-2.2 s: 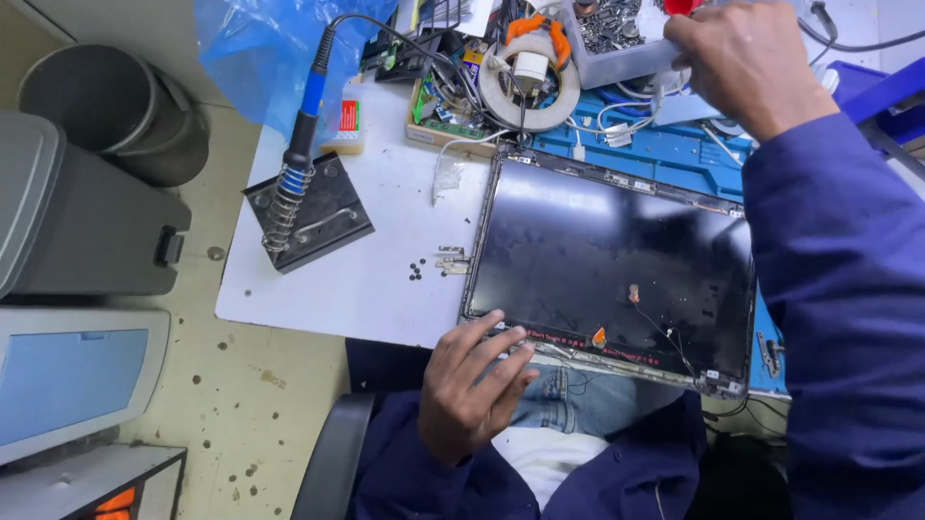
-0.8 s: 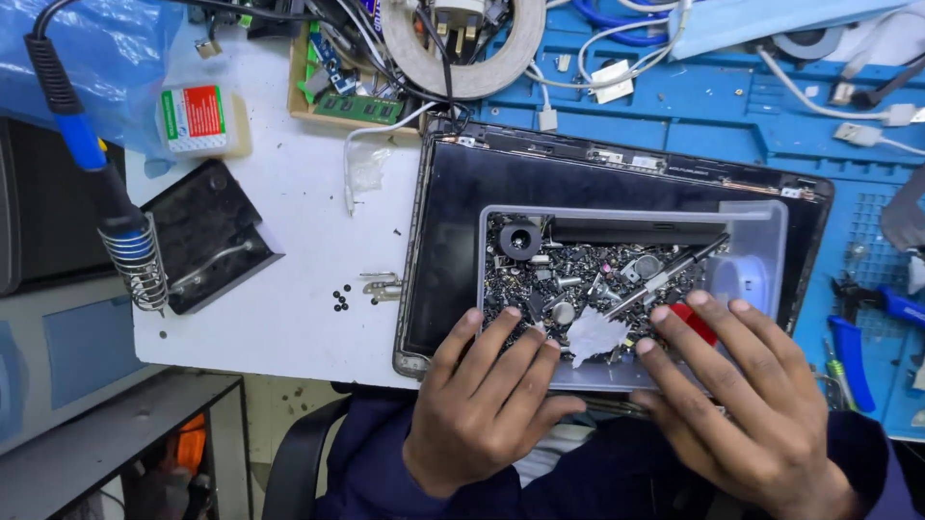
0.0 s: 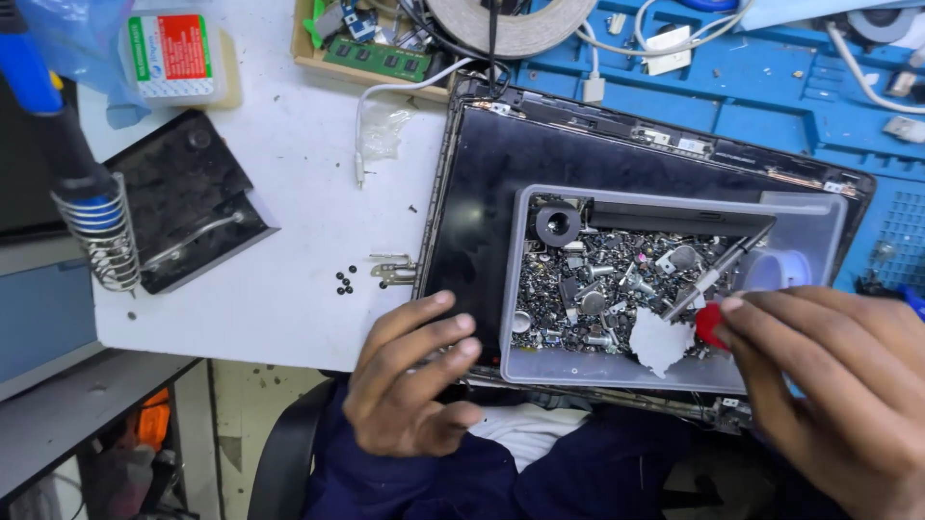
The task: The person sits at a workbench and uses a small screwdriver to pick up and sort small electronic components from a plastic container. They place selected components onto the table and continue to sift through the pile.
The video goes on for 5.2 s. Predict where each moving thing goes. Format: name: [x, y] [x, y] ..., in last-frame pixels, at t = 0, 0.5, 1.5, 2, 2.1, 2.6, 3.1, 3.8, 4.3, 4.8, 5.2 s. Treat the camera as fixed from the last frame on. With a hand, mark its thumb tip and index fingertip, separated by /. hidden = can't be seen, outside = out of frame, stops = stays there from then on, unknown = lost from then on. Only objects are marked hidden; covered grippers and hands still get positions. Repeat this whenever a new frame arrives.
tiny screw with brass insert: hidden hidden hidden hidden hidden [719, 432] outside outside outside [689, 508] [709, 507]
left hand: [477, 421]/[470, 347] [398, 407]/[429, 360] [397, 399]/[430, 359] [399, 399]/[431, 360] [399, 398]/[432, 358] [437, 425]/[448, 385] outside outside outside/[680, 504] [687, 505]/[685, 509] [681, 511]/outside
right hand: [731, 325]/[728, 317] [661, 258]/[668, 254] [659, 253]/[663, 257] [657, 255]/[663, 260] [657, 253]/[661, 261] [727, 428]/[720, 424] outside outside [698, 518]/[695, 512] [692, 513]/[693, 504] outside/[711, 503]

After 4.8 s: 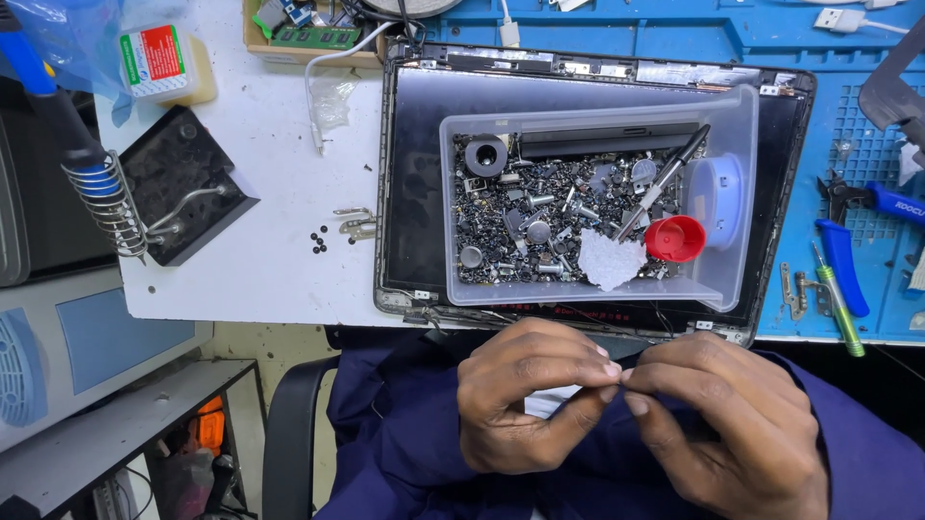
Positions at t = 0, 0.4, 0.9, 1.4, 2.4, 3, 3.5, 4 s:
tiny screw with brass insert: [622, 381] [651, 386] [750, 335] hidden hidden hidden hidden hidden
left hand: [618, 377]/[609, 375] [625, 393]/[640, 390] [709, 363]/[733, 343] [686, 329]/[701, 310] [683, 318]/[690, 305] [679, 319]/[691, 303] stops
right hand: [628, 388]/[633, 382] [657, 406]/[660, 388] [767, 334]/[768, 336] [739, 331]/[742, 323] [737, 335]/[737, 328] [743, 342]/[738, 345] [743, 355]/[726, 337] [731, 362]/[734, 339]

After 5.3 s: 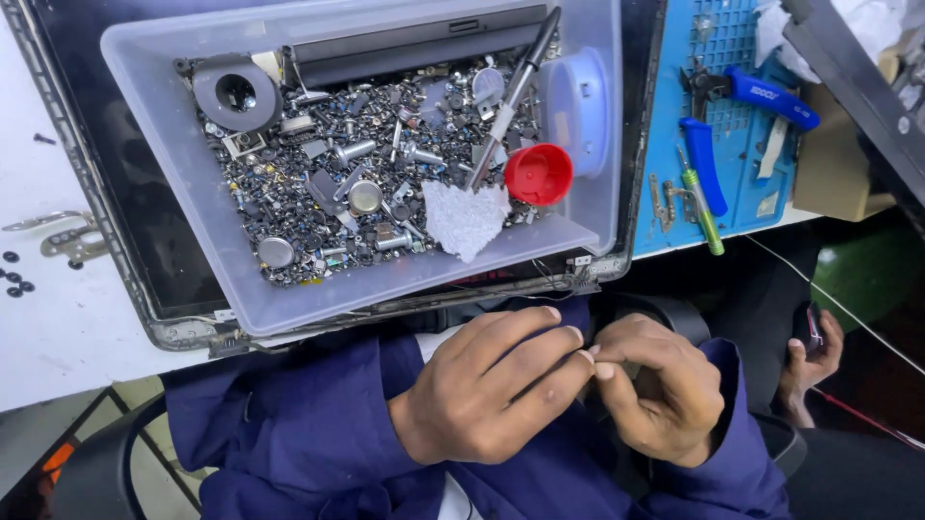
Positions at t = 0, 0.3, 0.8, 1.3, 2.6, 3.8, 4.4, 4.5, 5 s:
small green screwdriver: [701, 207] [701, 207] [701, 207] [691, 203] [586, 470] [607, 472] [588, 475] [610, 484] [606, 481]
tiny screw with brass insert: [594, 358] [610, 414] outside outside [535, 501] [540, 512] [537, 500] [539, 505] outside
left hand: [578, 371]/[586, 357] [609, 456]/[609, 425] outside outside [529, 498]/[524, 492] [536, 488]/[534, 518] [527, 474]/[531, 509] [530, 482]/[532, 512] [532, 501]/outside
right hand: [599, 363]/[603, 356] [611, 407]/[605, 399] [754, 304]/[776, 288] [713, 247]/[721, 237] outside/[613, 486] [606, 514]/[605, 494] [615, 506]/outside [606, 515]/[615, 517] outside/[612, 495]

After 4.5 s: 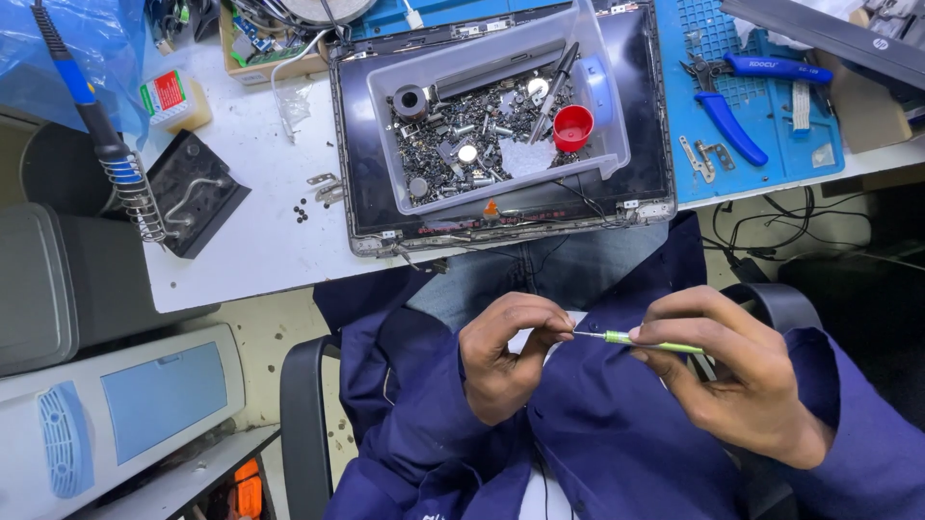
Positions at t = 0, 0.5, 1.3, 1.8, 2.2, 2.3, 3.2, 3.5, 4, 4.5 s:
left hand: [568, 321]/[564, 327] [567, 325]/[567, 331] [570, 326]/[568, 332] [568, 326]/[568, 334] [570, 329]/[567, 336] [570, 329]/[567, 337] [571, 328]/[566, 336] [573, 332]/[570, 339] [574, 334]/[569, 343] [576, 339]/[572, 344]
right hand: [635, 347]/[637, 336] [636, 351]/[642, 336] [636, 355]/[642, 337] [635, 355]/[644, 340] [637, 359]/[642, 338] [635, 356]/[641, 339] [632, 356]/[638, 338] [636, 350]/[643, 343] [636, 359]/[647, 343] [644, 346]/[651, 349]

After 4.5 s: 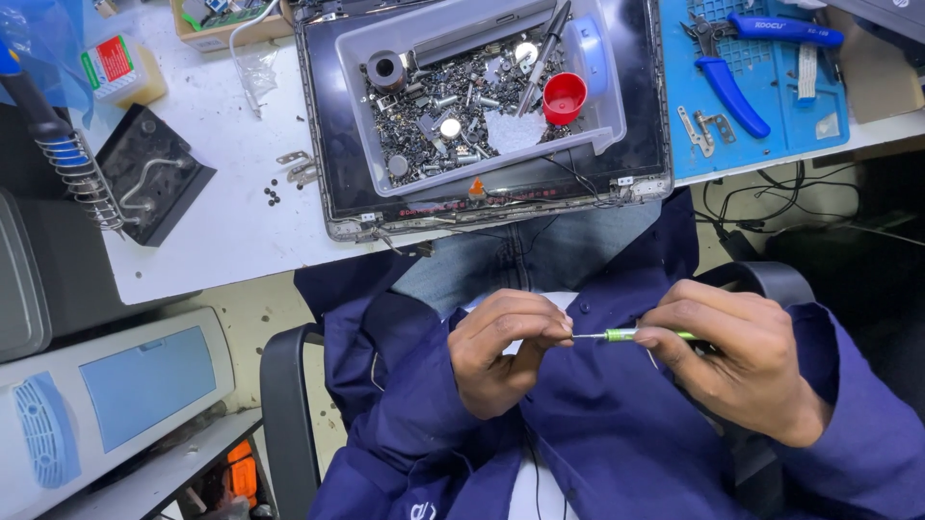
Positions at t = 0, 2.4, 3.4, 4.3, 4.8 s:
small green screwdriver: [639, 335] hidden [649, 386] [645, 352] [653, 359]
tiny screw with brass insert: [572, 337] hidden [585, 370] [582, 338] [583, 341]
left hand: [567, 327]/[564, 333] [243, 207]/[268, 210] [580, 372]/[573, 366] [576, 330]/[571, 330] [581, 333]/[571, 334]
right hand: [640, 334]/[646, 335] [698, 248]/[678, 241] [667, 406]/[671, 392] [658, 374]/[658, 345] [651, 368]/[650, 355]

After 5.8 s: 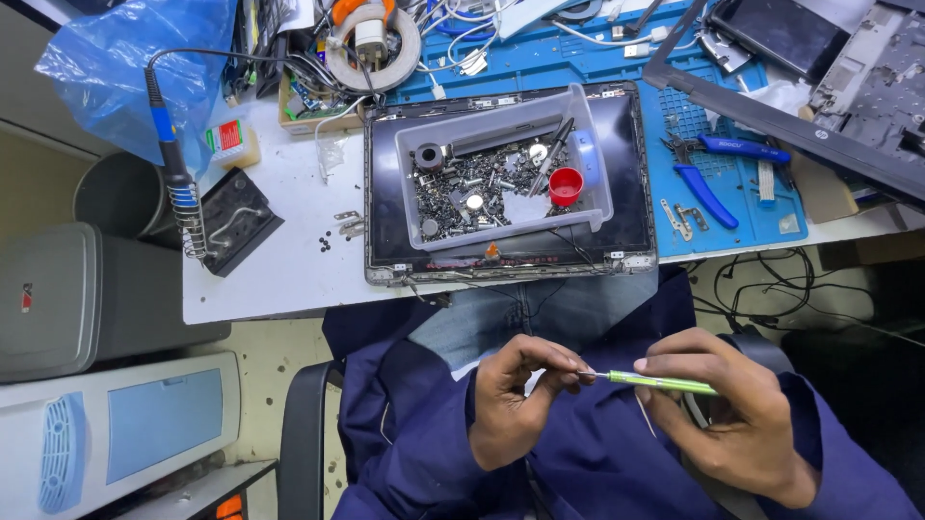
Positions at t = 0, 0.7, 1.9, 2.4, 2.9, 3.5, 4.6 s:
small green screwdriver: [653, 381] [642, 379] hidden [629, 369] [632, 374] [637, 358] [624, 343]
left hand: [574, 367]/[569, 368] [570, 368]/[566, 365] [587, 363]/[591, 365] [586, 366]/[588, 366] [553, 350]/[555, 352] [304, 258]/[306, 256] [290, 262]/[293, 257]
right hand: [635, 393]/[641, 369] [624, 389]/[623, 369] [603, 376]/[592, 374] [596, 379]/[587, 378] [595, 385]/[589, 384] [610, 366]/[604, 367] [604, 353]/[596, 357]

